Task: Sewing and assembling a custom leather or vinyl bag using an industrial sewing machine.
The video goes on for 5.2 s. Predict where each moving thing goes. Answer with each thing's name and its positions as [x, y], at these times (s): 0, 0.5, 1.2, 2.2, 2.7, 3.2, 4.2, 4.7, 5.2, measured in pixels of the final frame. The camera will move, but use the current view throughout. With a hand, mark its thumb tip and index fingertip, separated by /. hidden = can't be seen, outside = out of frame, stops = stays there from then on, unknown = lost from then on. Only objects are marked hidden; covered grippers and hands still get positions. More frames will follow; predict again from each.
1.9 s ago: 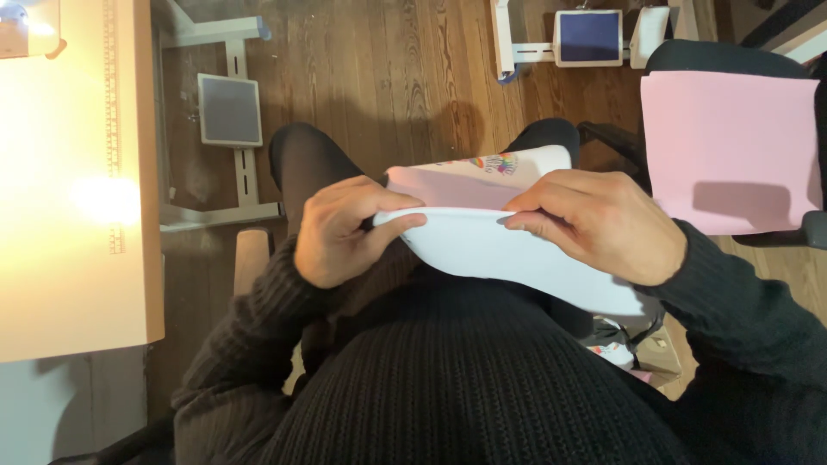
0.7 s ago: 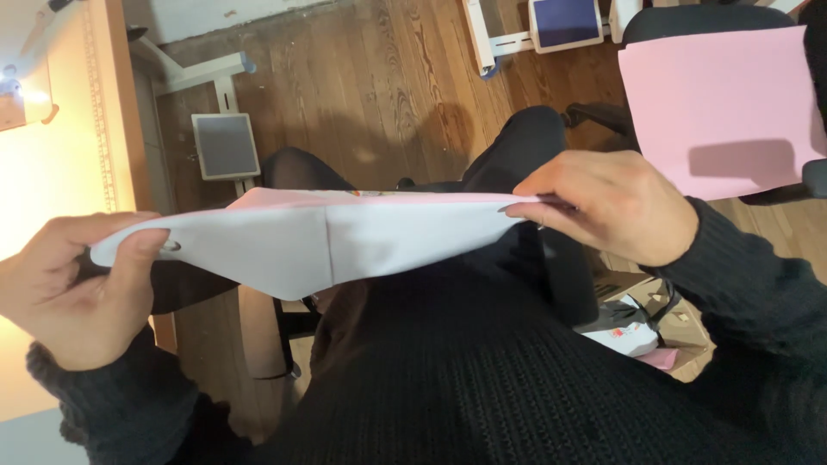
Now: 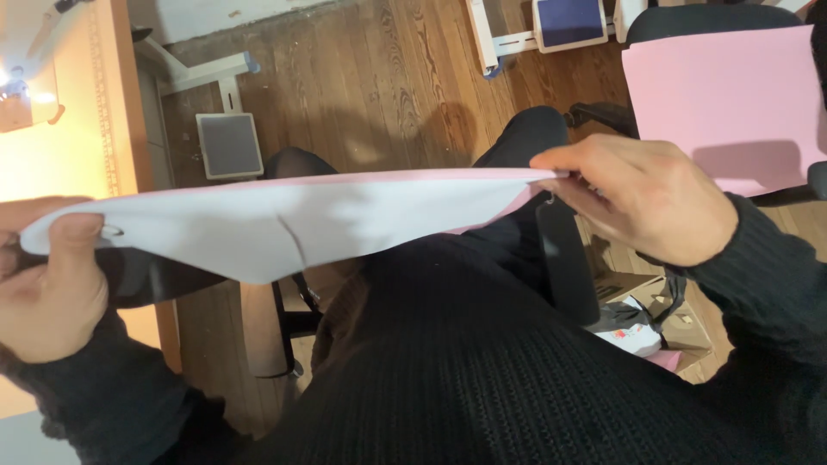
white, pink and black vinyl bag panel: [295, 222] [309, 214] [339, 205] [354, 222] [111, 198] [81, 227] [134, 241] [134, 212] [124, 217]
left hand: [93, 226]/[80, 223] [106, 225]/[94, 223] [153, 180]/[136, 185] [199, 166]/[176, 168] unknown
right hand: [552, 192]/[545, 159] [518, 199]/[529, 158] [551, 193]/[550, 183] [469, 200]/[461, 181] [371, 169]/[360, 160] [226, 155]/[225, 163] [215, 188]/[203, 188] [161, 119]/[163, 140] [165, 129]/[158, 150]

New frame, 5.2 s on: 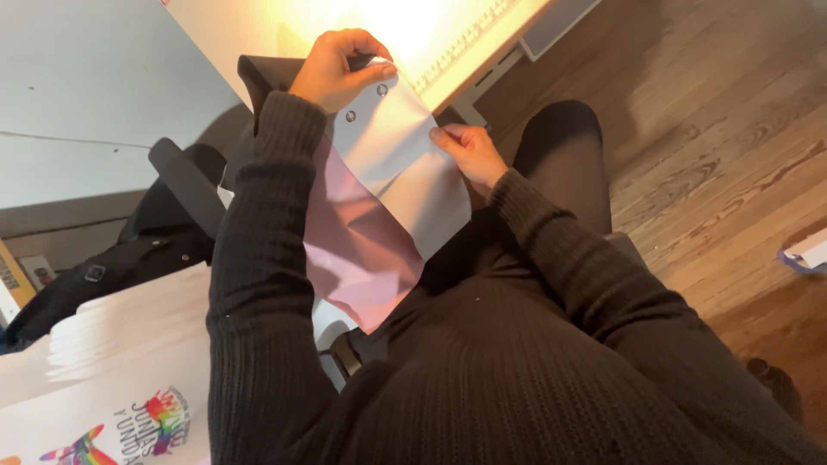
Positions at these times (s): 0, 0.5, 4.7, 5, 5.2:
white, pink and black vinyl bag panel: [362, 183] [364, 182] [318, 143] [318, 166] [329, 181]
left hand: [391, 71]/[387, 64] [411, 90]/[403, 79] unknown
right hand: [434, 132]/[424, 140] [431, 137]/[425, 144] [454, 161]/[454, 175] [468, 184]/[468, 196] [466, 196]/[470, 208]

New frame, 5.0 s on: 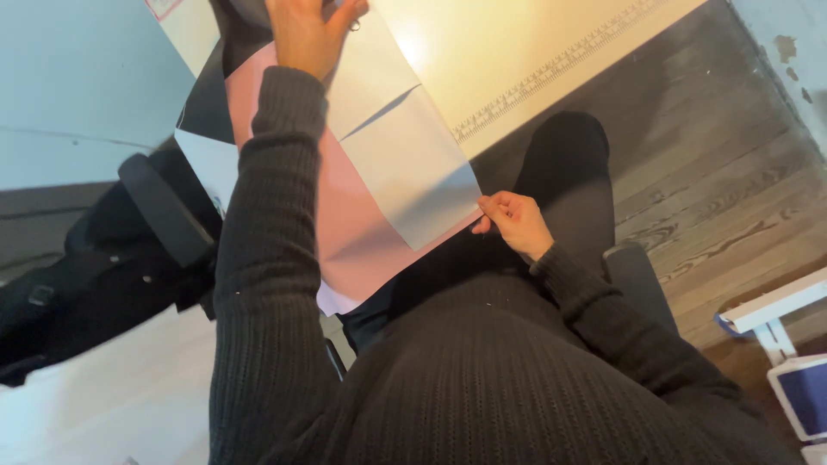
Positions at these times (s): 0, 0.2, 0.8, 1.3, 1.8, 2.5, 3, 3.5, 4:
white, pink and black vinyl bag panel: [339, 155] [346, 171] [347, 180] [314, 160] [270, 159] [288, 149] [345, 146] [380, 133] [385, 135]
left hand: [362, 3]/outside [379, 22]/[366, 9] [373, 58]/[373, 41] [404, 103]/[380, 43] [375, 131]/[347, 80] [419, 92]/[378, 25] [506, 63]/outside [527, 41]/outside [534, 40]/outside
right hand: [483, 201]/[479, 212] [477, 212]/[476, 223] [442, 160]/[446, 172] [440, 169]/[446, 183] [546, 348]/[492, 357] [707, 438]/[574, 388] outside outside outside

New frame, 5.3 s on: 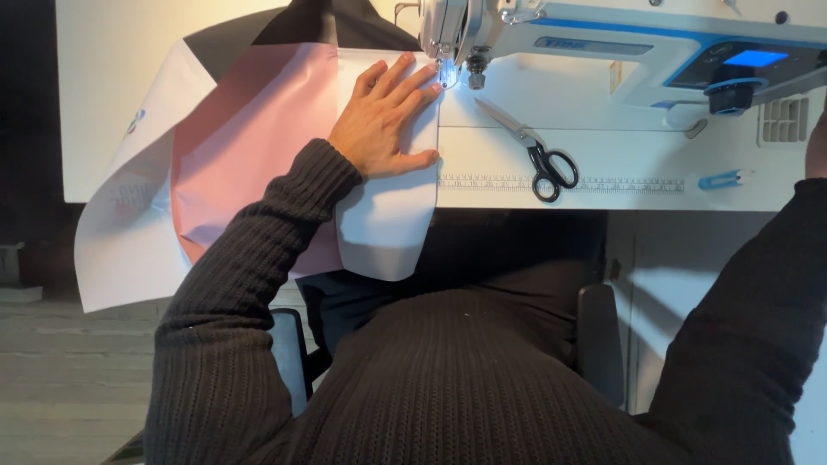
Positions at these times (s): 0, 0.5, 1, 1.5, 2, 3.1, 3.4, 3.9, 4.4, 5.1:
left hand: [432, 156]/[432, 86] [433, 156]/[434, 88] [427, 155]/[426, 90] [423, 154]/[417, 87] [425, 153]/[421, 87] [425, 151]/[422, 90] [425, 153]/[424, 89] [427, 153]/[424, 91] [425, 151]/[418, 61] [427, 134]/[417, 71]

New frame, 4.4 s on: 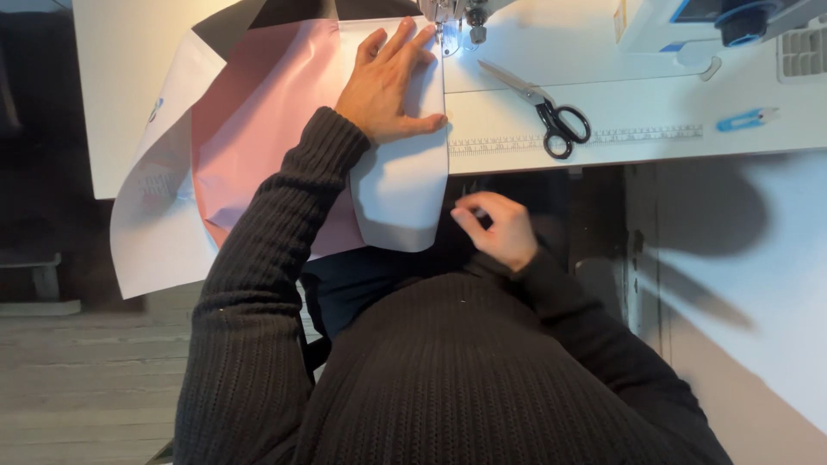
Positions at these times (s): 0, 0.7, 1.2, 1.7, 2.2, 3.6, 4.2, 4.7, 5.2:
white, pink and black vinyl bag panel: [269, 110] [273, 116] [270, 106] [280, 108] [283, 102] [285, 88] [295, 84] [296, 79] [301, 73]
left hand: [440, 121]/[425, 26] [440, 104]/[424, 39] [434, 94]/[421, 31] [365, 121]/[349, 73] [362, 110]/[346, 55] [345, 66]/[336, 27] [346, 45]/[327, 13] [341, 35]/[322, 10] unknown
right hand: [456, 213]/[461, 204] [445, 211]/[441, 218] [442, 207]/[438, 212] [447, 195]/[445, 204] [444, 191]/[446, 206] [452, 176]/[450, 193] [422, 208]/[437, 158] [422, 202]/[438, 147] [419, 197]/[438, 138]

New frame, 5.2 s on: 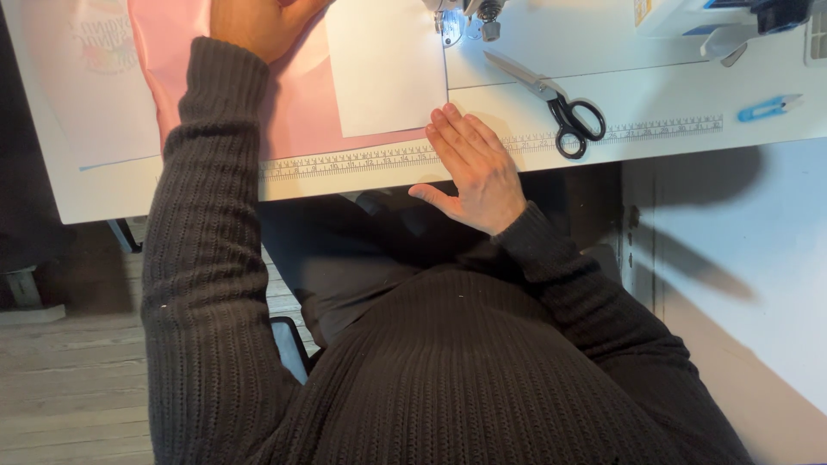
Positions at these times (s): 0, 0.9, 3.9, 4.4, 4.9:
white, pink and black vinyl bag panel: [278, 54] [270, 42] hidden [246, 25] [226, 31]
right hand: [413, 189]/[432, 124] [440, 160]/[454, 112] [649, 104]/[713, 51] [656, 104]/[693, 66] [668, 108]/[705, 74]

